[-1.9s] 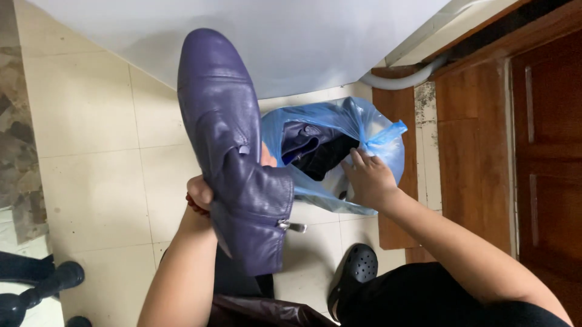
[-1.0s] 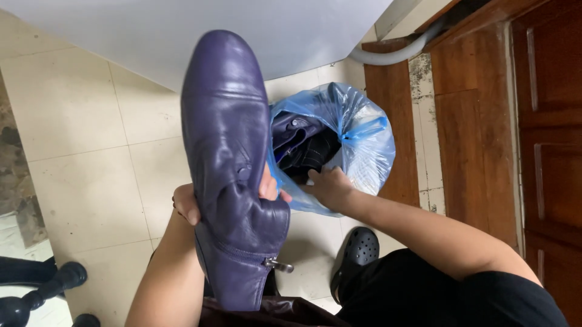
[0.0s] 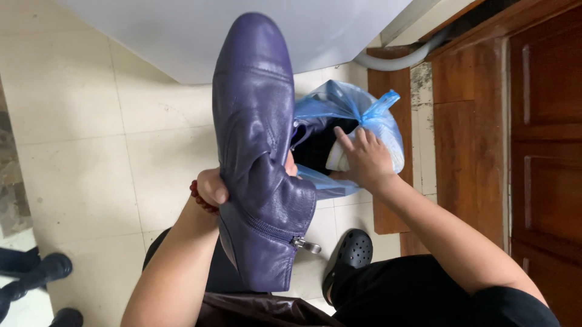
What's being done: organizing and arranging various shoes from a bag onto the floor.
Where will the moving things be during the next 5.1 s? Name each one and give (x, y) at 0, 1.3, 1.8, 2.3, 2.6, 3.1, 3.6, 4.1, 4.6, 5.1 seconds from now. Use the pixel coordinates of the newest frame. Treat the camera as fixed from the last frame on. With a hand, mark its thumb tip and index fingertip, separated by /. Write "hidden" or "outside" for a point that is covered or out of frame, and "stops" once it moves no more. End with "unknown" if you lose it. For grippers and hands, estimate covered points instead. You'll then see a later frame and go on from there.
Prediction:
purple leather ankle boot: (259, 154) (240, 128) (307, 129) (204, 141) (225, 134) stops
purple leather ankle boot: (307, 130) (327, 122) (542, 101) (281, 144) (245, 151) (171, 131) (194, 136) (201, 139) stops
white slip-on sneaker: (340, 156) (339, 132) (339, 132) (339, 132) (339, 132) (339, 132) (326, 131) (350, 124) (367, 108) (329, 127)
blue plastic bag: (347, 138) (320, 144) (320, 144) (320, 144) (320, 144) (320, 144) (320, 144) (323, 140) (328, 159) (364, 159)
left hand: (223, 199)/(286, 165) (226, 171)/(269, 124) (315, 152)/(309, 128) (200, 142)/(206, 135) (206, 150)/(208, 147) (183, 179)/(170, 150) (203, 158)/(186, 137) (283, 190)/(291, 177) (341, 245)/(332, 237) (328, 145)/(336, 117)
right hand: (334, 178)/(337, 133) (344, 112)/(340, 106) (482, 13)/(515, 15) unknown

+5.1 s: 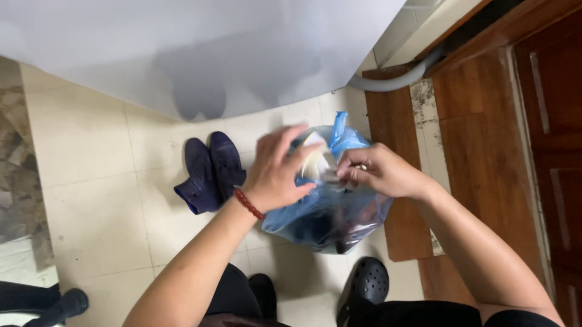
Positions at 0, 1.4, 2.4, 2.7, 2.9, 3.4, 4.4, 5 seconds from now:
purple leather ankle boot: (227, 165) (227, 165) (227, 165) (227, 165) (227, 165) (227, 157) (175, 206) outside
purple leather ankle boot: (199, 176) (199, 176) (199, 176) (199, 176) (199, 176) (200, 177) (163, 239) outside
white slip-on sneaker: (316, 159) (284, 131) (259, 149) (258, 145) (258, 145) (250, 149) (248, 188) outside
white slip-on sneaker: hidden (407, 189) (287, 147) (283, 148) (283, 147) (277, 147) (244, 151) (129, 307)
left hand: (315, 178)/(317, 151) (265, 163)/(258, 142) (262, 179)/(253, 172) (260, 177)/(258, 173) (271, 193)/(264, 179) (258, 193)/(252, 177) (205, 242)/(195, 244) outside
right hand: (345, 173)/(340, 173) (413, 192)/(412, 185) (285, 181)/(293, 177) (278, 185)/(284, 182) (284, 179)/(291, 175) (285, 181)/(291, 176) (272, 190)/(281, 186) outside

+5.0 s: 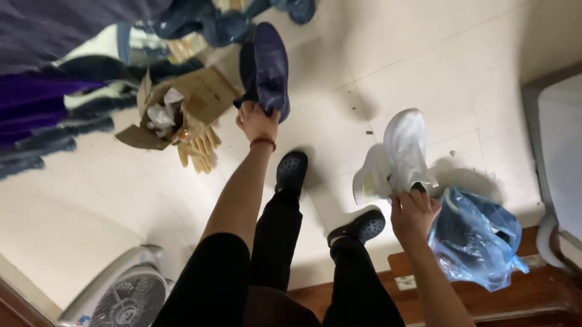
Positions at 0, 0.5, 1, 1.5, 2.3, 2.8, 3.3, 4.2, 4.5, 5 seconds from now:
purple leather ankle boot: (271, 68) (278, 73) (295, 90) (273, 79) (252, 102) (252, 102) (256, 85) (254, 92) (261, 101) (261, 101)
purple leather ankle boot: (249, 73) (252, 78) (243, 97) (235, 103) stops
white slip-on sneaker: (374, 175) (332, 146) (318, 111) (334, 85) (319, 79) (271, 86) (280, 87) (295, 82) (292, 101) (292, 101)
white slip-on sneaker: (407, 153) (364, 117) (326, 72) (343, 35) (359, 40) (309, 73) (335, 91) stops
left hand: (280, 111)/(264, 109) (284, 109)/(261, 101) (264, 120)/(247, 106) (290, 112)/(292, 100) (309, 121)/(313, 106) (286, 117)/(276, 110) (271, 112)/(268, 99) (281, 104)/(269, 92) (278, 103)/(267, 86) (324, 140)/(325, 130)
right hand: (394, 200)/(399, 201) (352, 157)/(355, 156) (333, 107)/(335, 107) (349, 86)/(350, 87) (348, 84)/(348, 81) (301, 123)/(306, 102) (323, 102)/(325, 87) (304, 121)/(301, 117) (340, 67)/(343, 66) unknown

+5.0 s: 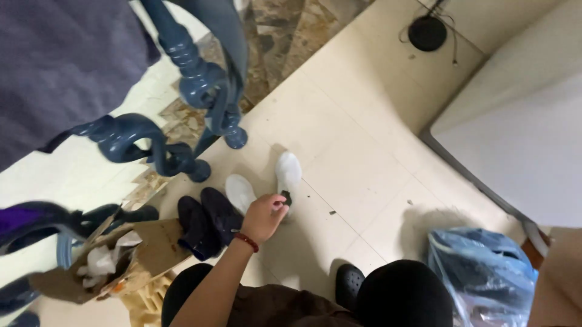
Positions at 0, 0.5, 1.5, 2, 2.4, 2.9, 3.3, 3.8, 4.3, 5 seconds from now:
pair of black ankle boots: hidden hidden (407, 210) (407, 210) (402, 215) (400, 212) (389, 213) (446, 169) (321, 174) (323, 182)
blue plastic bag: (480, 277) (480, 277) (419, 220) (406, 224) (405, 221) (399, 216) (395, 220) (389, 235) stops
left hand: (287, 210)/(285, 203) (289, 216)/(286, 209) (390, 231)/(378, 211) (368, 250)/(356, 231) (364, 249)/(353, 245) (350, 231)/(344, 228) (353, 236)/(350, 231) (347, 200)/(344, 191) (266, 181)/(260, 174) (268, 200)/(264, 194)

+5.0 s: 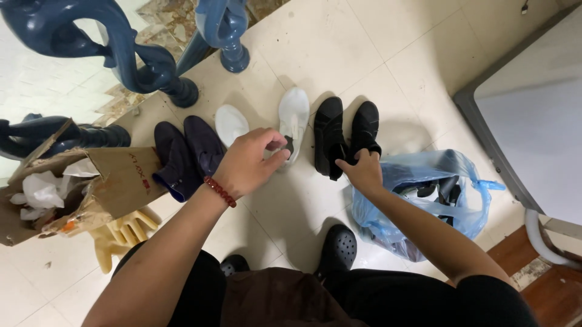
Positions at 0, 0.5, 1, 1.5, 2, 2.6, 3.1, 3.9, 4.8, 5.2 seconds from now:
pair of black ankle boots: (346, 136) (393, 106) (433, 116) (373, 116) (341, 120) (338, 112) (346, 110) (325, 131) (316, 128) (284, 143)
open cardboard box: (82, 193) (82, 193) (82, 193) (82, 193) (82, 193) (82, 193) (82, 193) (82, 182) (33, 240) outside
yellow rubber gloves: (123, 236) (123, 236) (123, 236) (123, 236) (123, 236) (123, 236) (123, 236) (123, 236) (106, 274) (39, 317)
left hand: (287, 153)/(282, 144) (276, 138)/(272, 133) (262, 123)/(260, 120) (247, 114)/(243, 112) (247, 118)/(232, 98) (331, 192)/(334, 145) (277, 172)/(269, 153) (107, 212)/(19, 227) (46, 276)/(39, 277) outside
right hand: (338, 163)/(358, 159) (413, 134)/(400, 120) (441, 111)/(432, 86) (401, 152)/(401, 128) (372, 154)/(370, 151) (354, 141)/(352, 140) (361, 132)/(361, 124) (345, 144)/(343, 138) (340, 149)/(336, 141) (308, 164)/(307, 157)

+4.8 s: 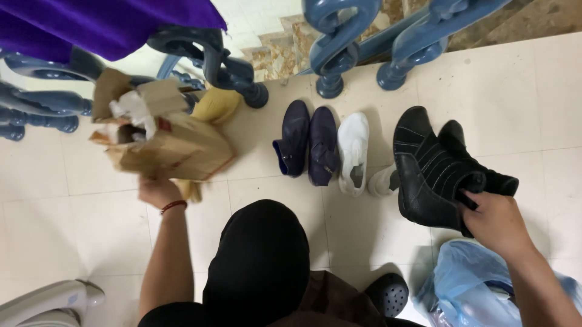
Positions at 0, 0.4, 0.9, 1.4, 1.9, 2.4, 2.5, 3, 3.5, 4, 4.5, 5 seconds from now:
pair of black ankle boots: (444, 173) (404, 169) (275, 141) (250, 135) (250, 146) (252, 139) (261, 133) (270, 134) stops
blue plastic bag: (477, 286) (477, 286) (477, 286) (477, 286) (477, 286) (477, 286) (477, 286) (491, 305) (504, 302) (526, 300) (532, 303) outside
open cardboard box: (164, 134) (64, 174) (48, 152) (41, 131) (41, 131) (41, 131) (41, 131) hidden hidden hidden hidden hidden
yellow rubber gloves: (189, 190) (132, 192) (132, 188) (132, 188) (132, 188) (132, 188) (132, 188) hidden hidden hidden hidden hidden
navy sneaker with white sole: hidden hidden hidden hidden hidden hidden hidden hidden (483, 270) (491, 271) outside (494, 218)
left hand: (159, 166)/(154, 164) (72, 196)/(69, 189) (85, 176)/(63, 185) (227, 189)/(207, 155) (227, 171)/(228, 157) (236, 161)/(236, 138) (241, 151)/(243, 146) (441, 235)/(465, 229) (433, 257)/(442, 255) (455, 259)/(469, 256) (468, 254)/(482, 247) (494, 254)/(494, 229)
right hand: (461, 205)/(459, 196) (419, 201)/(420, 194) (292, 171)/(293, 168) (254, 169)/(258, 170) (247, 176)/(254, 164) (331, 225)/(323, 209) (412, 242)/(406, 228) (443, 290)/(465, 279) (507, 294)/(504, 281) (524, 295)/(527, 291) outside (552, 292)/(556, 286)

